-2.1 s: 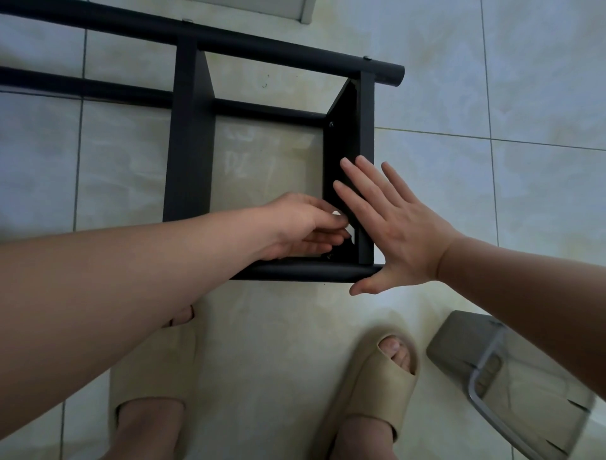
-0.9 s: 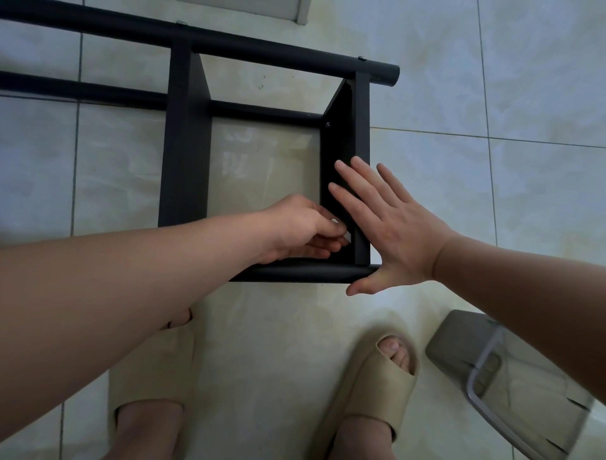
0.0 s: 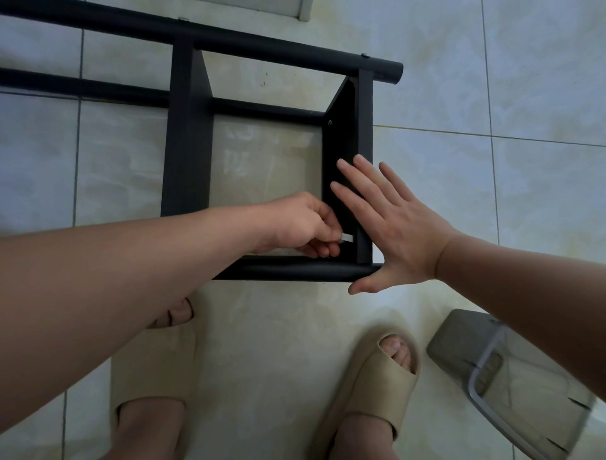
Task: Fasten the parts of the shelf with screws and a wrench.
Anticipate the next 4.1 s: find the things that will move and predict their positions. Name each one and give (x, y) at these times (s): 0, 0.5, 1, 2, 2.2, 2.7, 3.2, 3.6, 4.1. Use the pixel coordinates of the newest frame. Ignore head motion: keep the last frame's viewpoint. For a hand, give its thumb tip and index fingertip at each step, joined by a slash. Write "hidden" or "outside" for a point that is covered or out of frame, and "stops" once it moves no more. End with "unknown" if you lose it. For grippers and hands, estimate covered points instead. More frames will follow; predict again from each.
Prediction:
small silver wrench: (344, 237) (344, 250) (335, 242) (346, 223) (348, 222) (347, 221) (345, 224) (344, 227) (343, 235)
left hand: (336, 234)/(338, 240) (340, 256)/(334, 258) (324, 238)/(328, 242) (353, 222)/(351, 225) (352, 221)/(353, 225) (351, 219)/(349, 219) (350, 221)/(348, 223) (346, 223)/(345, 225) (332, 232)/(337, 235)

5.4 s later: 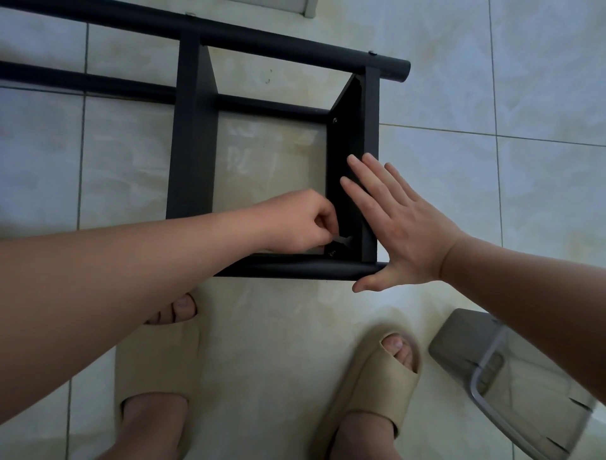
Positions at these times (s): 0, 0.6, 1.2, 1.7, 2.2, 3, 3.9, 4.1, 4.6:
black three-tier shelf: (193, 138) (193, 138) (193, 138) (194, 137) (194, 137) (192, 138) (189, 168) (189, 168) (187, 191)
small silver wrench: (340, 240) (354, 227) (352, 227) (350, 225) (347, 230) (350, 248) (314, 30) outside outside
left hand: (331, 236)/(337, 236) (352, 222)/(352, 223) (354, 227)/(354, 227) (353, 221)/(351, 225) (348, 225)/(346, 231) (345, 253)/(339, 259) (298, 27)/(284, 49) (291, 1)/(288, 8) (279, 4)/(277, 7)
right hand: (344, 278)/(348, 174) (344, 279)/(348, 174) (344, 279)/(348, 175) (344, 279)/(348, 175) (345, 279)/(348, 175) (345, 280)/(348, 176) (374, 141)/(389, 76) (366, 94)/(378, 37) (390, 97)/(426, 98)

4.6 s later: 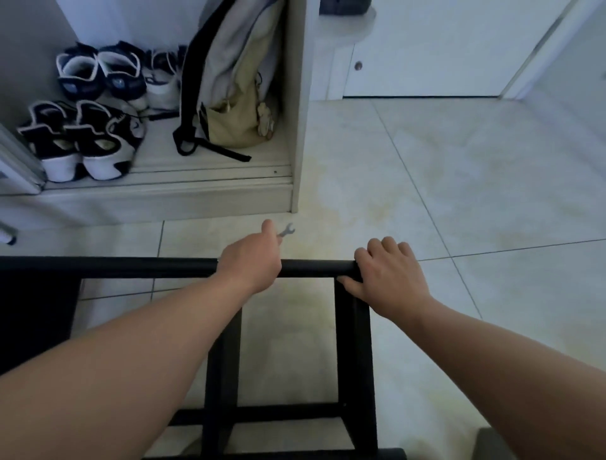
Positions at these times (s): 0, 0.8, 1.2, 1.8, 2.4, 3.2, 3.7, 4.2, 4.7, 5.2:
black three-tier shelf: (223, 356) outside outside outside outside outside stops
small silver wrench: (284, 232) outside outside outside outside outside outside outside outside outside
left hand: (271, 241)/(270, 244) outside outside outside outside outside outside outside outside outside
right hand: (340, 274)/(365, 266) outside outside outside outside outside outside outside outside outside

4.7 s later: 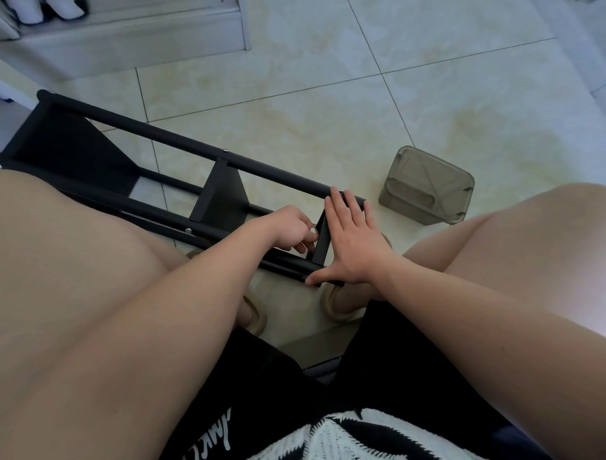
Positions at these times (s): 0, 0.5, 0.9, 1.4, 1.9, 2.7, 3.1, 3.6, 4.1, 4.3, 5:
small silver wrench: (313, 232) (313, 232) (313, 238) (312, 239) (309, 243) (306, 251) (306, 254) (309, 245) (312, 232) stops
left hand: (315, 234)/(316, 241) (316, 233)/(317, 240) (313, 234)/(314, 239) (312, 231)/(313, 239) (308, 235)/(309, 242) (300, 249)/(301, 255) (300, 253)/(301, 257) (304, 247)/(310, 249) (314, 231)/(311, 227) (314, 232)/(317, 230) (313, 235)/(315, 234)

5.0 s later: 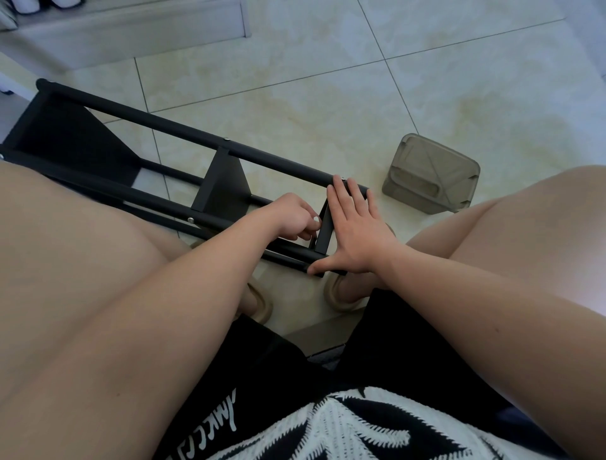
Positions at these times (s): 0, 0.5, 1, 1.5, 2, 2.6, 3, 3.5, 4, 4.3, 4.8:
small silver wrench: (316, 222) (316, 221) (316, 221) (316, 227) (315, 227) (312, 235) (311, 239) (306, 238) (314, 222) stops
left hand: (317, 224)/(319, 223) (317, 221)/(318, 222) (317, 221)/(319, 221) (316, 220)/(319, 227) (314, 220)/(316, 229) (305, 229)/(307, 235) (303, 236)/(304, 243) (301, 235)/(303, 238) (313, 228)/(316, 231) (315, 223)/(319, 226) (316, 221)/(318, 229)

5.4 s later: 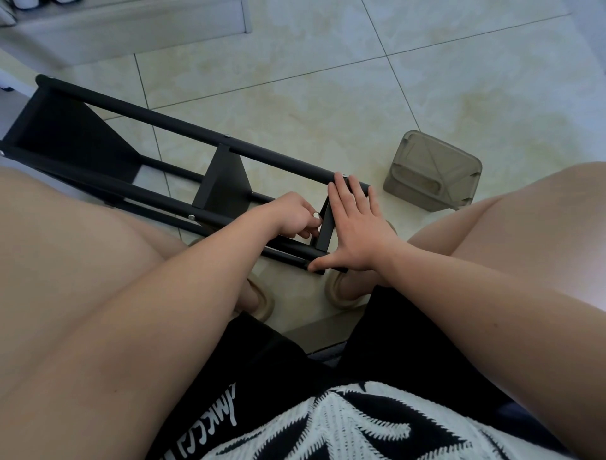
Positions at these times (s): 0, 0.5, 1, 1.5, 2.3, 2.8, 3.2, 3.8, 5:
small silver wrench: (316, 218) (317, 223) (315, 228) (313, 233) (312, 237) (309, 232) (313, 231) (317, 218) (317, 221)
left hand: (319, 220)/(320, 228) (317, 217)/(318, 225) (309, 220)/(314, 230) (308, 226)/(309, 235) (306, 235)/(306, 241) (304, 229)/(304, 235) (308, 226)/(315, 230) (317, 218)/(319, 215) (318, 216)/(317, 222)

